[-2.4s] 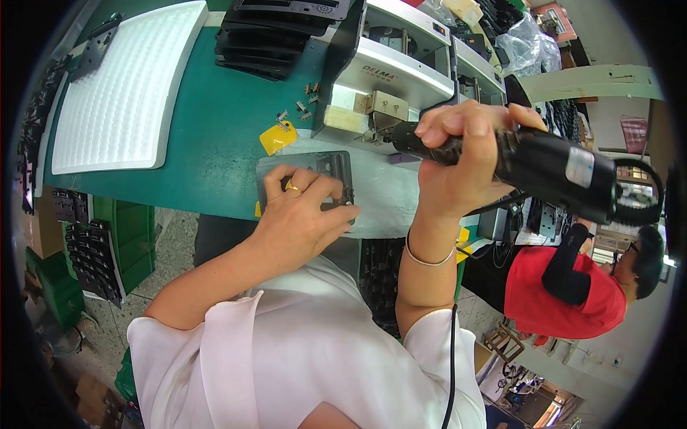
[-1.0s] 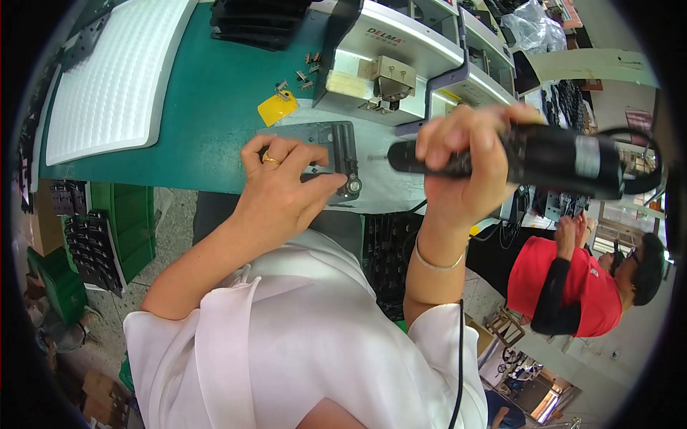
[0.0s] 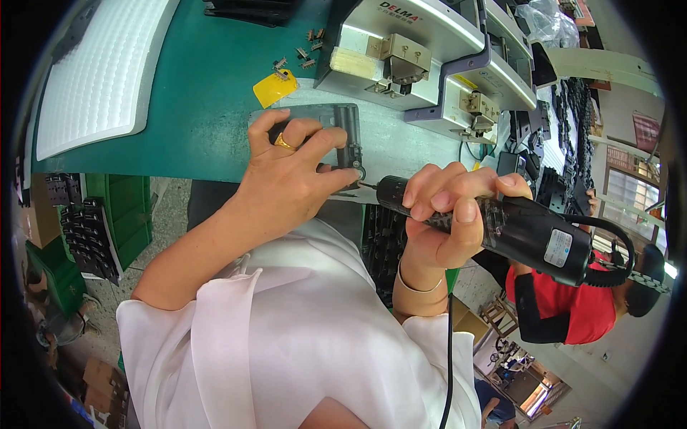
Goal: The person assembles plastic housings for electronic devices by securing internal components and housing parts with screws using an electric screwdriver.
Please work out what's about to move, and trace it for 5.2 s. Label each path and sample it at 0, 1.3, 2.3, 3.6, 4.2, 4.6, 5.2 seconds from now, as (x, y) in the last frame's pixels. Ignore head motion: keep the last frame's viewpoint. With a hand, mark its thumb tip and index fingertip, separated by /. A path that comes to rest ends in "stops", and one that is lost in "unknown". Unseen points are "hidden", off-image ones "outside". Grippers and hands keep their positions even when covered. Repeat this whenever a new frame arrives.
black electric screwdriver: (505, 225) (511, 245) (492, 237) (580, 207) (574, 205) (585, 175) (543, 216)
left hand: (326, 177)/(350, 177) (350, 204)/(350, 197) (328, 191)/(345, 183) (325, 203)/(347, 180) (325, 201)/(346, 179) (322, 206)/(346, 180) (294, 203)/(305, 182)
right hand: (470, 206)/(513, 176) (500, 244)/(531, 195) (440, 208)/(492, 179) (563, 161)/(589, 163) (564, 163)/(589, 170) (559, 129)/(586, 129) (540, 206)/(570, 171)

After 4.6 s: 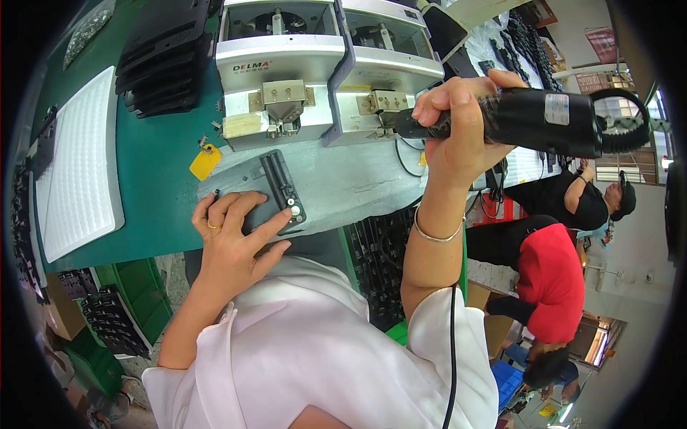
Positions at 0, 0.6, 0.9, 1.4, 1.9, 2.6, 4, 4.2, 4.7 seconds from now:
black electric screwdriver: (513, 118) (458, 189) (363, 218) (343, 215) (314, 224) (523, 182) (366, 219) (334, 242) (305, 241)
left hand: (280, 246)/(286, 219) (256, 250)/(255, 231) (257, 249)/(260, 236) (259, 245)/(263, 233) (264, 244)/(261, 227) (267, 240)/(262, 224) (269, 239)/(263, 224) stops
right hand: (456, 85)/(494, 68) (446, 181)/(475, 125) (308, 221)/(358, 158) (282, 216)/(327, 158) (253, 224)/(287, 180) (505, 146)/(537, 136) (325, 218)/(375, 151) (276, 239)/(330, 177) (258, 236)/(300, 172)

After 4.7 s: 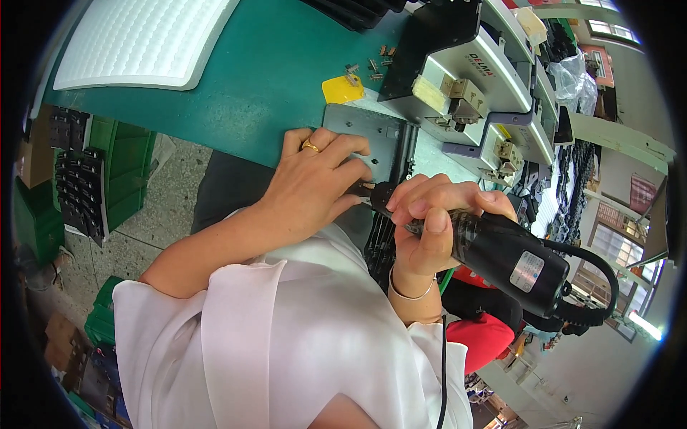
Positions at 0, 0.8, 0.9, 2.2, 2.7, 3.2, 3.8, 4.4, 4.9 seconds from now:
black electric screwdriver: (483, 242) (472, 225) (470, 224) (504, 231) (517, 219) (541, 236) (575, 201) (577, 199) (584, 167)
black plastic housing plate: (368, 148) (368, 153) (366, 152) (286, 70) stops
left hand: (350, 203)/(361, 183) (343, 193)/(372, 135) (340, 193)/(369, 134) (315, 123)/(273, 64) unknown
right hand: (436, 214)/(498, 187) (415, 181)/(478, 172) (412, 183)/(478, 169) (495, 209)/(514, 194) (508, 194)/(525, 179) (541, 216)/(558, 203) (572, 160)/(592, 156) (567, 151)/(596, 154) (559, 119)/(582, 112)

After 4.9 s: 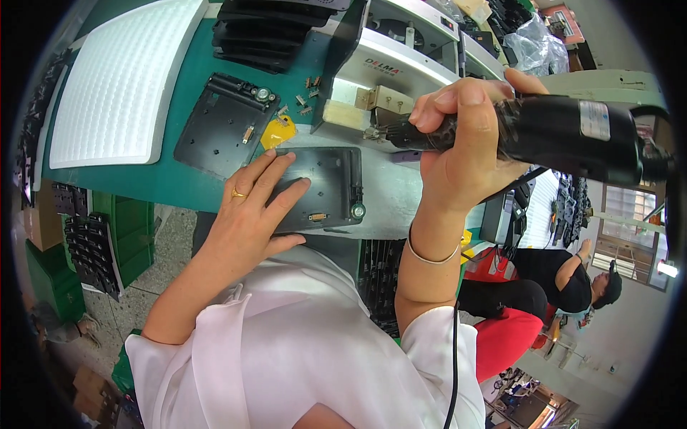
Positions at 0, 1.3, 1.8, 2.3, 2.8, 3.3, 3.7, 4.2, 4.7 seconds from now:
black electric screwdriver: (526, 129) (477, 223) (470, 215) (530, 205) (525, 171) (528, 112) (494, 238) (478, 249) (463, 262)
left hand: (292, 240)/(304, 188) (330, 232)/(351, 220) (331, 230)/(352, 219) (353, 222)/(351, 218) (355, 216)/(359, 215) (353, 217)/(358, 214) (351, 211)/(358, 210) (350, 212)/(357, 211) (341, 222)/(356, 190)
right hand: (470, 85)/(507, 65) (435, 192)/(485, 169) (422, 185)/(468, 176) (529, 183)/(562, 158) (505, 126)/(542, 118) (476, 69)/(505, 61) (471, 223)/(504, 191) (439, 227)/(485, 202) (411, 229)/(469, 202)

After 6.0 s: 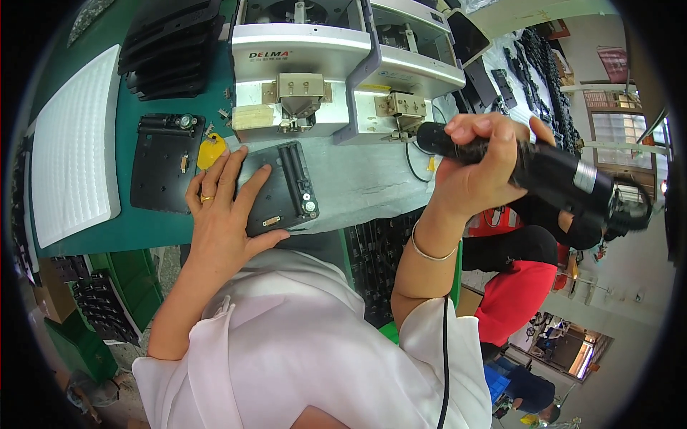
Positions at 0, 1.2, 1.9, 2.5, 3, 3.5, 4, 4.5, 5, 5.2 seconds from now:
black electric screwdriver: (531, 167) (369, 225) (362, 246) (528, 193) (524, 181) (530, 156) (347, 264) (337, 257) (318, 260) (314, 254)
black plastic housing plate: (273, 190) (263, 193) (262, 188) (265, 186) (266, 187) (266, 189) (264, 186) (264, 185) (261, 183) (262, 189)
left hand: (279, 236)/(264, 172) (268, 243)/(272, 225) (270, 238)/(269, 222) (270, 237)/(269, 225) (271, 239)/(268, 225) (273, 235)/(268, 222) (275, 236)/(269, 224) (276, 235)/(266, 216) (275, 238)/(263, 211) (266, 232)/(253, 195)
right hand: (508, 126)/(540, 118) (302, 220)/(347, 163) (277, 231)/(323, 193) (516, 155)/(543, 147) (510, 143)/(536, 135) (509, 119)/(528, 104) (299, 250)/(334, 199) (291, 248)/(323, 196) (268, 242)/(311, 201) (251, 234)/(293, 210)

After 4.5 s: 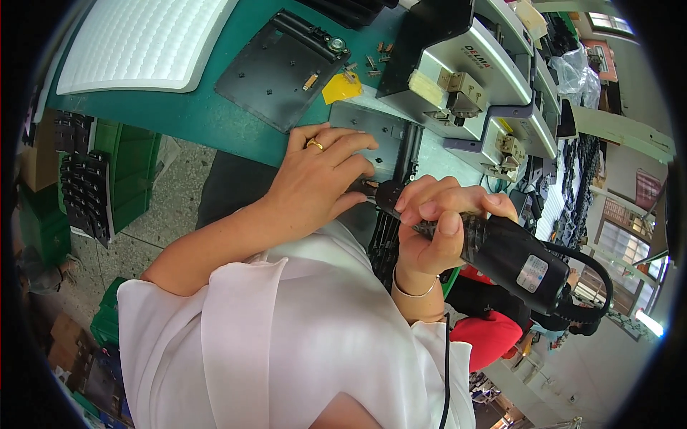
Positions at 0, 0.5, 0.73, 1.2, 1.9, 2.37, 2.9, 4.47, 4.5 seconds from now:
black electric screwdriver: (492, 245) (480, 241) (471, 236) (507, 258) (530, 233) (520, 226) (509, 218) (500, 202) (499, 202)
black plastic housing plate: (374, 147) (374, 144) (374, 151) (367, 156) outside outside outside outside outside
left hand: (354, 198)/(364, 176) (355, 200)/(368, 171) (349, 191)/(368, 152) (348, 195)/(370, 141) outside outside outside outside outside
right hand: (449, 222)/(497, 195) (432, 208)/(488, 194) (412, 192)/(463, 192) (488, 234)/(519, 218) (512, 209)/(531, 189) (498, 199)/(522, 183) (487, 193)/(510, 179) (475, 177)/(497, 168) (474, 176)/(497, 167)

